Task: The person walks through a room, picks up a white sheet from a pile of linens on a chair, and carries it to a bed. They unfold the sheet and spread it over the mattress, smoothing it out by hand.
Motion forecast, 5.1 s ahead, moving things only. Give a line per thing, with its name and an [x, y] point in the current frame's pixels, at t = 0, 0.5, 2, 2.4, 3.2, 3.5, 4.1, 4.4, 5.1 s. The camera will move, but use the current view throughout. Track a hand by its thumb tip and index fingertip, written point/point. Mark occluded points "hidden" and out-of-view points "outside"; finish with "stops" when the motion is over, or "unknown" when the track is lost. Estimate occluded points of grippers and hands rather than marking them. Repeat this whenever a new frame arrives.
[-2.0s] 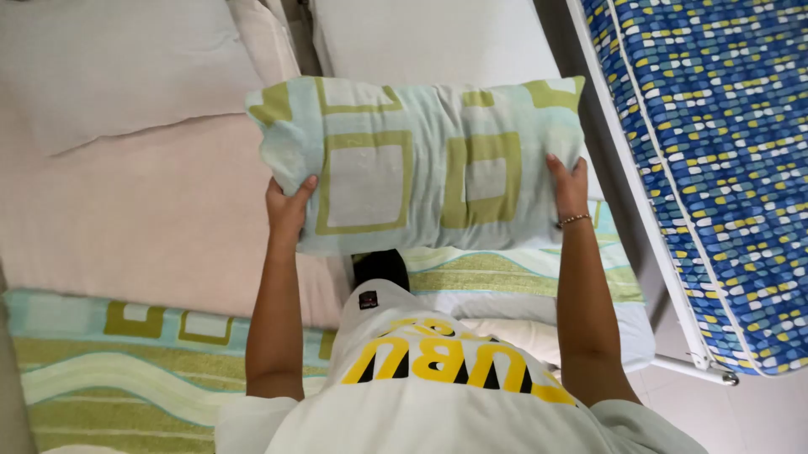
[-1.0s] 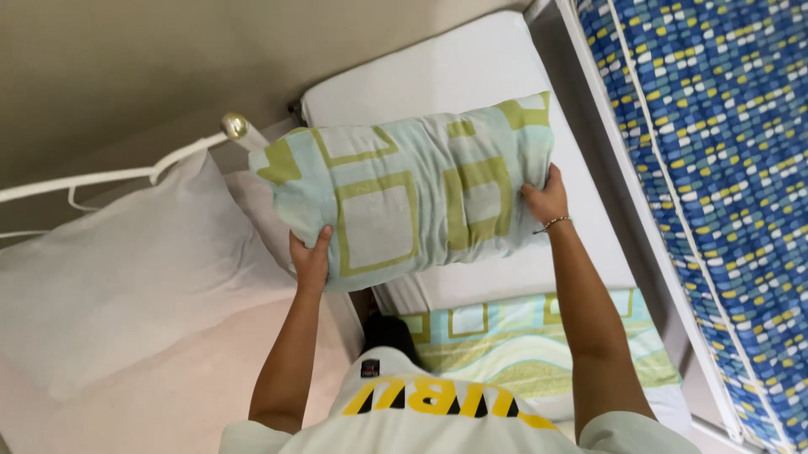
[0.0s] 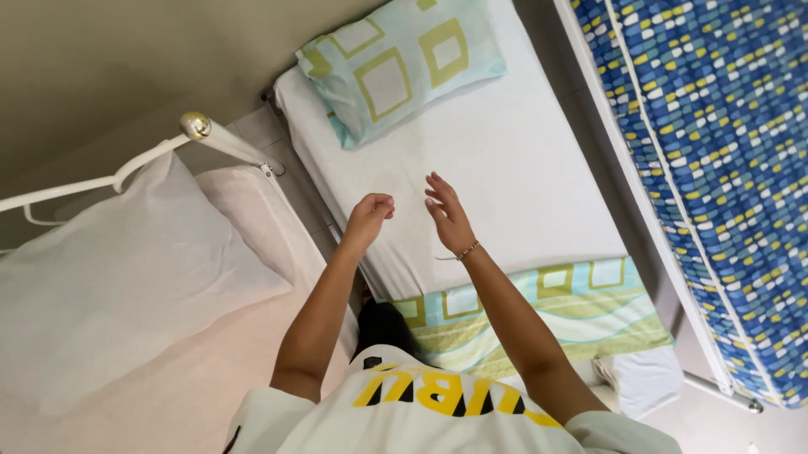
left hand: [390, 202]/[392, 201] [550, 320]/[552, 311] outside outside outside outside outside outside outside
right hand: [428, 201]/[426, 178] [625, 359]/[620, 332] outside outside outside outside outside outside outside

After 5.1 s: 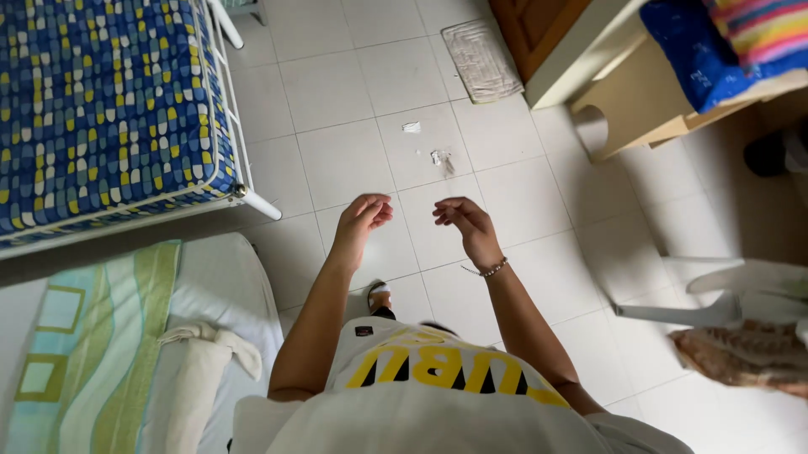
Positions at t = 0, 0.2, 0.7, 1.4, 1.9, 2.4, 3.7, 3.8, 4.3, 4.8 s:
left hand: [375, 204]/[388, 201] [368, 148]/[379, 148] [330, 24]/[338, 25] outside outside outside outside outside outside outside
right hand: [450, 211]/[439, 207] [445, 151]/[433, 149] [428, 15]/[418, 19] outside outside outside outside outside outside outside

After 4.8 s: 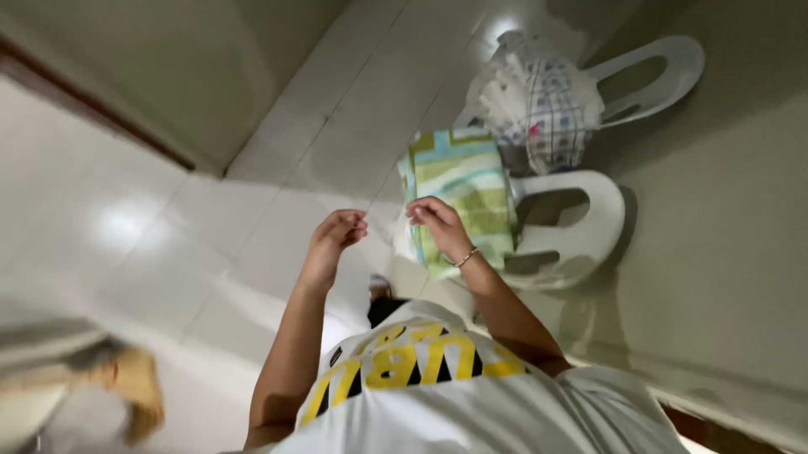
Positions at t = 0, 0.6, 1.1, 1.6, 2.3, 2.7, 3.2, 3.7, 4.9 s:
green and aqua striped cloth: [462, 195] [462, 195] [462, 195] [462, 195] [462, 225] [444, 221] [422, 210] [470, 199] [483, 229]
white fitted sheet: hidden hidden hidden hidden [477, 189] [466, 208] [512, 168] [568, 63] [503, 192]
left hand: [348, 219]/[361, 216] [326, 35]/[337, 42] [438, 50]/[439, 64] [462, 162]/[489, 150] [415, 179]/[435, 186] [468, 175]/[484, 160] [519, 144]/[515, 158] [578, 30]/[595, 52] [461, 175]/[477, 192]
right hand: [418, 211]/[411, 208] [400, 79]/[395, 76] [456, 119]/[460, 114] [423, 187]/[427, 198] [439, 213]/[439, 220] [413, 212]/[414, 220] [391, 216]/[394, 231] [473, 158]/[480, 193] [420, 251]/[405, 256]

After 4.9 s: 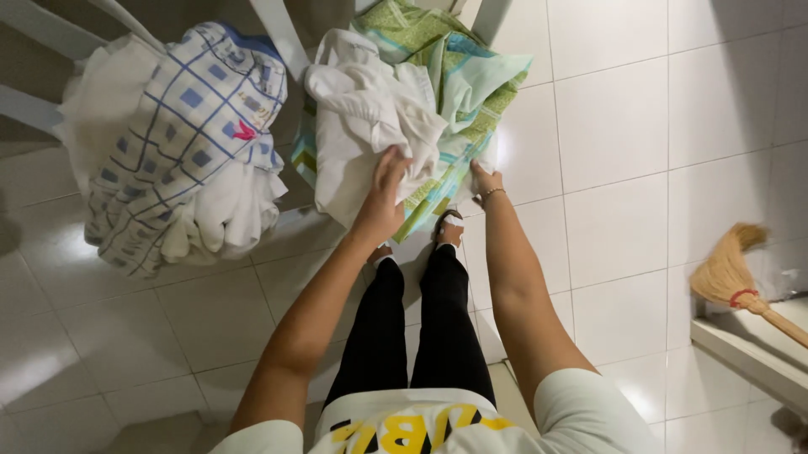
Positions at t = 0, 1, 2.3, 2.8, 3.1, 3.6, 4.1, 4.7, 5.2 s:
white fitted sheet: [369, 126] [358, 121] outside outside outside hidden hidden hidden hidden
white folded linen: hidden [605, 135] outside outside hidden hidden hidden hidden hidden
left hand: [397, 199]/[411, 163] [336, 139]/[323, 111] outside outside unknown
right hand: [471, 160]/[481, 170] [605, 184]/[628, 163] outside outside outside unknown

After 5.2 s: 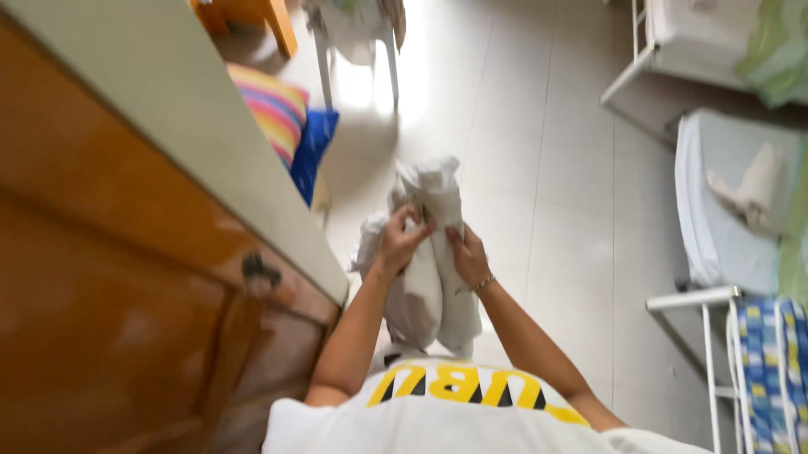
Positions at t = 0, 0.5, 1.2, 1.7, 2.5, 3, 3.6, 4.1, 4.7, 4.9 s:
white fitted sheet: [404, 277] [366, 107] outside outside outside outside [381, 20] [477, 31] [616, 58] [639, 67]
white folded linen: [444, 246] [424, 78] outside outside outside outside outside hidden hidden hidden
left hand: [433, 217]/[425, 209] [371, 83]/[364, 81] outside outside outside outside outside/[432, 2] [447, 37]/[492, 27] [637, 27]/[647, 24] [701, 8]/[714, 11]
right hand: [450, 221]/[444, 210] [451, 68]/[447, 67] outside outside outside outside/[157, 11] [319, 32]/[331, 57] [495, 20]/[503, 41] [670, 56]/[687, 88] [705, 108]/[718, 134]

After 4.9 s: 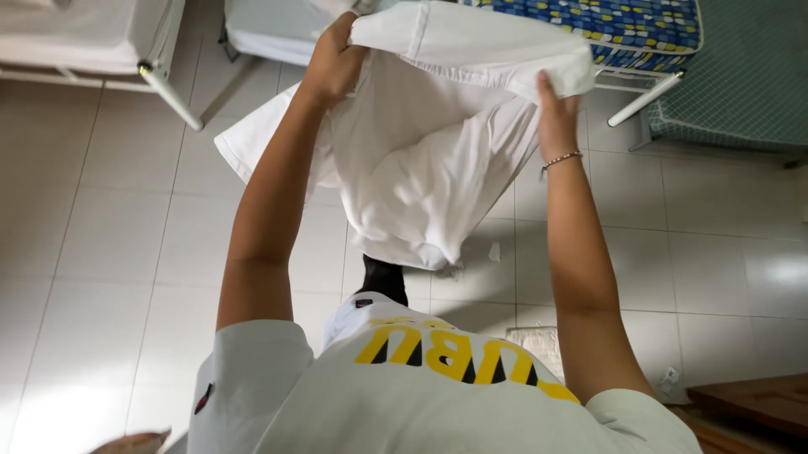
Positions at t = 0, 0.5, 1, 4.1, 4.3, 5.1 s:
white fitted sheet: [423, 126] outside outside hidden outside outside
left hand: [361, 39]/[364, 22] outside outside unknown
right hand: [547, 73]/[553, 60] outside outside unknown

